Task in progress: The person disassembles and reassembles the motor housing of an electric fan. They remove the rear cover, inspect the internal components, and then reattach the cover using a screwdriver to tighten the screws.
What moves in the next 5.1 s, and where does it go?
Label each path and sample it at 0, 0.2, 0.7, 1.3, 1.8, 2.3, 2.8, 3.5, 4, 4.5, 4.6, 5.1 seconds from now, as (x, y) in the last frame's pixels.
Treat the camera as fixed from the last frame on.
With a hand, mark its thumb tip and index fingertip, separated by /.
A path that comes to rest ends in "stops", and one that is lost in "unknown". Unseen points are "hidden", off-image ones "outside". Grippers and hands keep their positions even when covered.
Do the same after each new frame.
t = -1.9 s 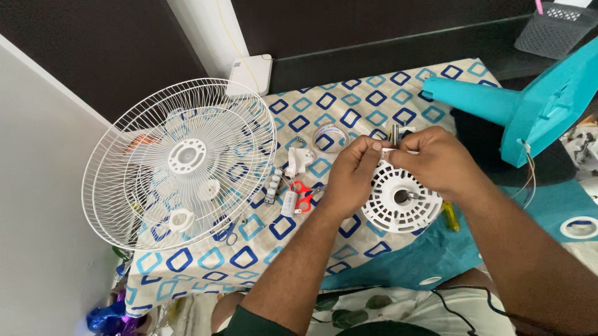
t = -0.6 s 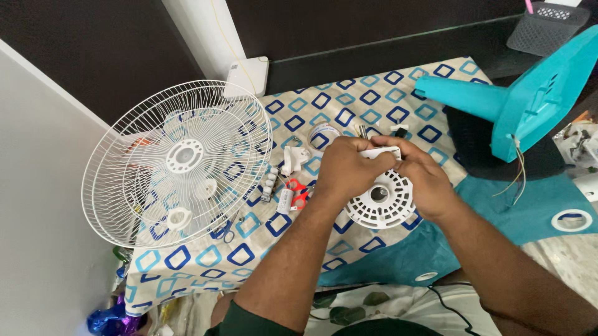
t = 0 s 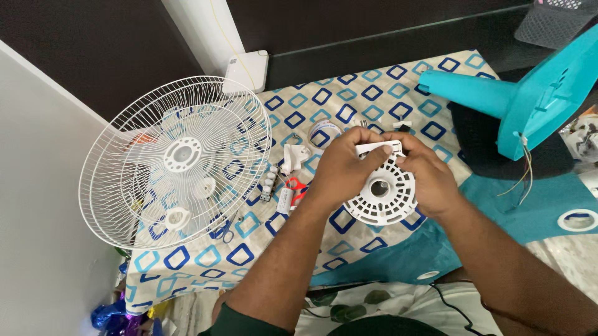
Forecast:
white fan motor housing with vented cover: (380, 185) (386, 172) (385, 156) (385, 155) (393, 165) (392, 162) (392, 158) (401, 198) (411, 203) (369, 191) (355, 189) (344, 189)
left hand: (387, 151)/(382, 144) (368, 158)/(366, 129) (363, 167)/(357, 131) (366, 162)/(358, 129) (361, 152)/(366, 137) (366, 145)/(367, 136) (366, 173)/(361, 130) (383, 170)/(371, 159) (396, 169)/(392, 156) (337, 164)/(336, 162) (318, 172)/(320, 174) (309, 206)/(302, 171)
right hand: (401, 160)/(381, 140) (406, 150)/(388, 130) (401, 164)/(401, 130) (408, 151)/(400, 130) (419, 150)/(408, 137) (415, 143)/(408, 142) (417, 175)/(410, 139) (425, 182)/(421, 160) (427, 170)/(414, 160) (406, 170)/(394, 166) (393, 176)/(383, 176) (388, 170)/(373, 175)

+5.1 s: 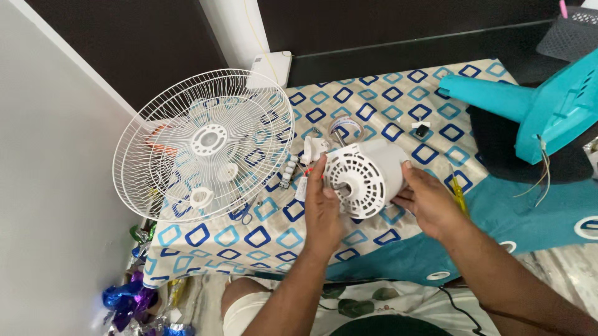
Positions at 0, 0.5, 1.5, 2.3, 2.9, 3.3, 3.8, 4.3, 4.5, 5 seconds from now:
white fan motor housing with vented cover: (364, 178) (393, 165) (414, 149) stops
white cylindrical capacitor: (301, 189) (301, 189) (301, 189) (301, 189) (318, 188) (338, 173) hidden hidden hidden hidden
red-handled scissors: (308, 172) (308, 172) (308, 172) (308, 172) (308, 172) (308, 172) (310, 171) (303, 179) (293, 175) (248, 172)
white plastic bracket: (314, 148) (314, 148) (314, 148) (314, 148) (314, 148) (314, 148) (314, 148) (314, 148) (314, 148) (301, 162)
left hand: (331, 189)/(325, 159) (385, 159)/(388, 156) (406, 203)/(376, 145) (370, 231)/(369, 211) (295, 240)/(283, 220) (297, 236)/(284, 220) (327, 212)/(300, 184) (331, 219)/(307, 188) stops
right hand: (407, 165)/(391, 170) (390, 209)/(426, 136) (401, 186)/(463, 131) (378, 205)/(393, 189) (317, 214)/(316, 202) (341, 187)/(338, 183) (323, 206)/(316, 185) (324, 195)/(328, 178) (323, 191)/(325, 170) (311, 175)/(318, 171)

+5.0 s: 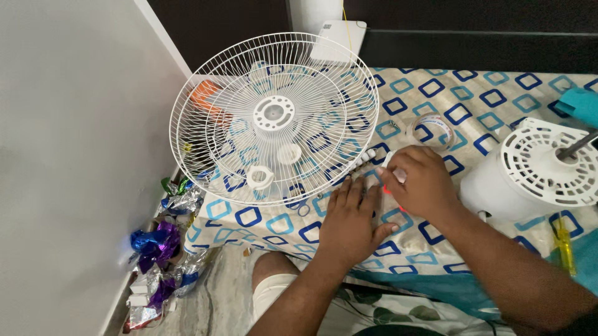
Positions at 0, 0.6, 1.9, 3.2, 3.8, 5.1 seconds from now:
small metal screws: hidden hidden (372, 206) (371, 227) (394, 228) (475, 238)
left hand: (397, 227)/(375, 186) (400, 205)/(386, 170) (331, 177)/(387, 163) (325, 193)/(386, 178) (346, 191)/(407, 177) (440, 201)/(472, 208)
right hand: (381, 174)/(390, 171) (399, 136)/(386, 122) (387, 210)/(379, 203) (412, 143)/(406, 142) (424, 173)/(425, 166) (533, 246)/(509, 239)

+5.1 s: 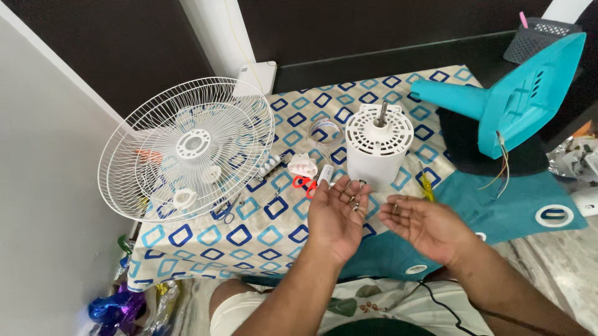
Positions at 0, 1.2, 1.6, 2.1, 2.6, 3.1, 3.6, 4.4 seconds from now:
small metal screws: (355, 203) (387, 215) (387, 217) (376, 201) (410, 191) (411, 161) (405, 167) hidden
left hand: (322, 182)/(346, 181) (382, 221)/(378, 208) (360, 196)/(365, 200) (368, 197)/(374, 207) (378, 127)/(373, 108) (387, 122)/(389, 120) (387, 124)/(389, 128) (396, 153)/(394, 151)
right hand: (404, 199)/(390, 200) (432, 173)/(371, 191) (392, 194)/(372, 196) (374, 208)/(366, 198) (414, 182)/(407, 184) (401, 163)/(399, 162) (397, 170)/(396, 165) (394, 183)/(400, 176)

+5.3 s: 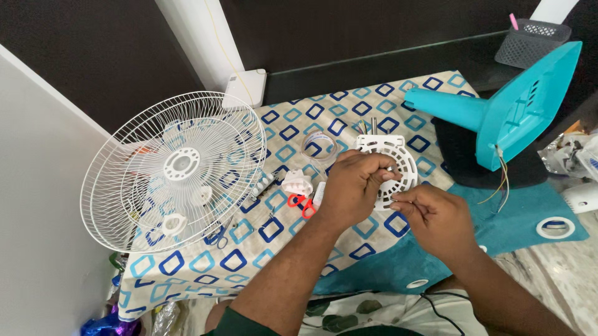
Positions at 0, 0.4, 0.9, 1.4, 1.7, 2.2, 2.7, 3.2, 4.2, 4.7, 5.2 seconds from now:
left hand: (394, 170)/(394, 171) (394, 166)/(396, 164) (396, 167)/(398, 166) (400, 169)/(400, 171) (396, 170)/(398, 172) (398, 170)/(399, 172) (397, 169)/(398, 169) (398, 169)/(400, 169) (407, 171)/(407, 168) (406, 170)/(406, 168) (406, 166)/(408, 164)
right hand: (394, 205)/(397, 199) (393, 203)/(396, 194) (390, 200)/(391, 193) (391, 201)/(392, 194) (395, 199)/(397, 190) (393, 204)/(395, 205) (391, 204)/(391, 195) (389, 201)/(392, 193) (400, 192)/(392, 193) stops

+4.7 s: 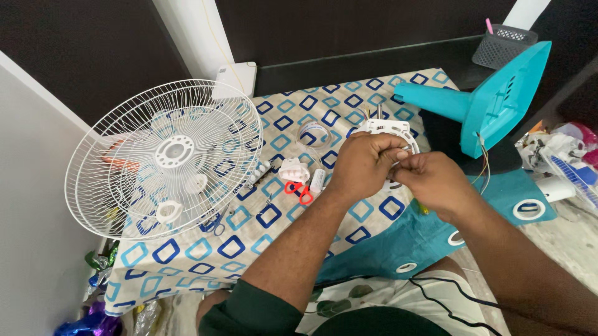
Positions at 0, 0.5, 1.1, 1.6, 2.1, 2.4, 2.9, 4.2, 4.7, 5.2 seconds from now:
left hand: (406, 151)/(406, 150) (406, 147)/(407, 146) (405, 143)/(405, 145) (405, 142)/(406, 142) (406, 142)/(406, 144) (405, 140)/(407, 144) (405, 142)/(406, 145) (399, 133)/(403, 133) (390, 128)/(395, 132) (390, 128)/(396, 131)
right hand: (395, 175)/(387, 176) (394, 172)/(389, 174) (392, 172)/(388, 170) (392, 171)/(390, 165) (397, 178)/(392, 173) (397, 176)/(392, 170) (393, 180)/(393, 172) (399, 194)/(404, 196) (371, 209)/(385, 191) (409, 181)/(416, 171)

